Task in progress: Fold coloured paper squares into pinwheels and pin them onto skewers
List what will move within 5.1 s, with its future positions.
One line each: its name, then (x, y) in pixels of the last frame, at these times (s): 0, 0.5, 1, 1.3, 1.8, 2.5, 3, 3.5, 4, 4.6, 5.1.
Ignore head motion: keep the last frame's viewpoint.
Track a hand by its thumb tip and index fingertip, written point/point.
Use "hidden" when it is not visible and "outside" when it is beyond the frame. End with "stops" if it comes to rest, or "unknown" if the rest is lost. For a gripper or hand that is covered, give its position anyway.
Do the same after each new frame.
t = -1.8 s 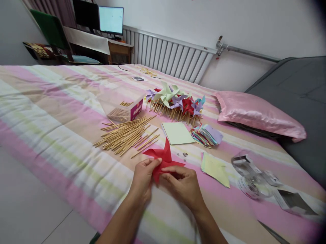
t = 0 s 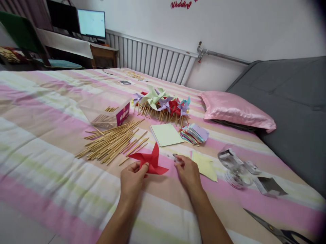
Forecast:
red paper pinwheel: (150, 163) (154, 163) (154, 162) (154, 161) (155, 162) (155, 163) (159, 162) (158, 162) (159, 163) (161, 166) (162, 168)
small metal thumbtack: (175, 160) (175, 160) (175, 160) (176, 166) (177, 163) (176, 165) (155, 172) (153, 172) (154, 172) hidden hidden
left hand: (151, 162)/(149, 166) (153, 163)/(152, 167) (154, 163)/(152, 166) (154, 163)/(152, 167) (155, 162)/(152, 166) (154, 163)/(152, 166) (160, 166)/(159, 170) (161, 167)/(158, 173) (161, 167)/(159, 172) (162, 168)/(161, 168) (164, 169)/(163, 168)
right hand: (177, 163)/(175, 157) (178, 162)/(173, 163) (178, 162)/(174, 162) (179, 164)/(176, 165) (179, 163)/(175, 164) (179, 164)/(175, 166) (162, 171)/(159, 172) (163, 169)/(160, 169) (163, 169)/(161, 172) (164, 168)/(170, 157) (163, 169)/(160, 165)

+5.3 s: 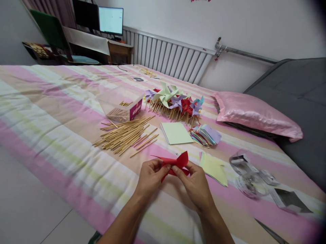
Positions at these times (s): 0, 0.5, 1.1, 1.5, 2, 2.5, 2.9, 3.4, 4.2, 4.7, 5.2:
red paper pinwheel: (173, 164) (174, 164) (175, 166) (190, 162) (191, 165) (188, 166) (188, 165) (187, 165) (201, 175) (209, 184) (212, 181)
wooden skewer: hidden hidden hidden hidden hidden hidden hidden hidden (166, 148) (184, 167) (191, 168)
left hand: (174, 165)/(174, 164) (175, 166)/(175, 166) (177, 169)/(173, 173) (146, 151)/(147, 152) (124, 141)/(125, 142) (125, 141)/(126, 142) (127, 142)/(127, 144) (129, 142)/(127, 145) (160, 154)/(161, 157) (179, 171)/(177, 171) (178, 169)/(178, 175)
right hand: (172, 166)/(169, 162) (173, 165)/(170, 162) (174, 168)/(171, 166) (189, 163)/(186, 161) (189, 165)/(186, 163) (185, 166)/(184, 164) (185, 166)/(183, 164) (185, 165)/(183, 164) (199, 174)/(196, 171) (207, 177)/(208, 176) (208, 175)/(209, 175)

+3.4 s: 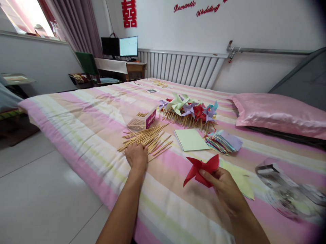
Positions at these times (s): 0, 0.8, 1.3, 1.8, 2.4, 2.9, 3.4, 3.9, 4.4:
red paper pinwheel: (202, 169) (216, 178) (223, 185) (225, 183) (225, 181) (225, 181) (226, 182) (227, 179) (227, 176)
wooden skewer: hidden (181, 153) (199, 171) (206, 171) (209, 172) (209, 171) (208, 172) (203, 173) (211, 171)
left hand: (147, 147)/(145, 150) (175, 158)/(176, 161) (194, 174)/(193, 175) (193, 172)/(194, 178) (193, 171)/(194, 176) (193, 171)/(194, 176) (194, 173)/(193, 178) stops
right hand: (200, 169)/(198, 169) (214, 177)/(211, 174) (220, 179)/(221, 178) (221, 177)/(222, 177) (221, 176)/(221, 177) (220, 176)/(222, 177) (225, 177)/(223, 178) (222, 174)/(224, 169) (222, 175)/(219, 169)

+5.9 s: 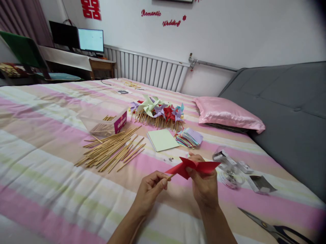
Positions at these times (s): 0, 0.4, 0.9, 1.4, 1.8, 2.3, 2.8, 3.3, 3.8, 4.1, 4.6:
red paper pinwheel: (192, 167) (178, 154) (187, 159) (185, 159) (177, 154) (183, 157) (177, 152) (169, 149) (183, 157) (186, 159) (185, 159)
small metal thumbtack: hidden (178, 154) (178, 154) (177, 154) (177, 154) (183, 157) (177, 152) (169, 149) (183, 157) hidden hidden
wooden skewer: (171, 176) (170, 170) (175, 173) (174, 173) (169, 168) (173, 172) (169, 168) (164, 165) (172, 173) (173, 175) (173, 176)
left hand: (167, 178)/(169, 181) (171, 177)/(173, 181) (174, 181)/(174, 184) (173, 180)/(172, 185) (168, 175)/(170, 178) (171, 178)/(173, 181) (168, 175)/(170, 178) (165, 172)/(167, 175) (171, 178)/(172, 181) (174, 180)/(174, 184) (173, 180)/(174, 186)
right hand: (187, 166)/(186, 165) (189, 156)/(182, 155) (186, 158)/(184, 160) (183, 159)/(183, 160) (187, 157)/(185, 156) (195, 152)/(193, 147) (185, 156)/(182, 157) (184, 157)/(182, 152) (188, 156)/(185, 151) (186, 158)/(183, 153) (184, 159)/(183, 153)

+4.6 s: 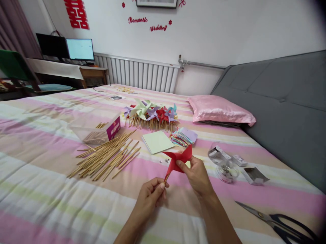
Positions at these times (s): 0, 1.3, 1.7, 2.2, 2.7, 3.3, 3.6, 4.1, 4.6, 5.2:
red paper pinwheel: (177, 160) (180, 160) (167, 153) (153, 148) (172, 136) (185, 103) (170, 107) (142, 113) (143, 117) (143, 114)
small metal thumbtack: hidden hidden (168, 153) (153, 148) (171, 136) (184, 103) (169, 107) (141, 113) stops
wooden skewer: (167, 178) (167, 177) (161, 170) (152, 165) (165, 156) (180, 117) (166, 120) (139, 126) (139, 130) (137, 127)
left hand: (167, 182)/(168, 188) (166, 181)/(168, 187) (162, 176)/(163, 180) (155, 171)/(158, 178) (159, 179)/(158, 173) (162, 183)/(163, 178) (162, 185)/(163, 179) (165, 197)/(169, 187) (162, 185)/(168, 186) (166, 199)/(171, 188)
right hand: (176, 159)/(175, 154) (177, 160)/(176, 155) (184, 154)/(186, 143) (155, 168)/(155, 168) (167, 152)/(167, 153) (180, 113)/(180, 116) (166, 118)/(166, 118) (138, 123)/(140, 124) (139, 128)/(142, 127) (145, 131)/(146, 132)

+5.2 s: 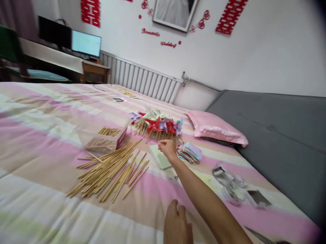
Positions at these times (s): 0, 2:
right hand: (158, 143)/(158, 144) outside/(233, 237)

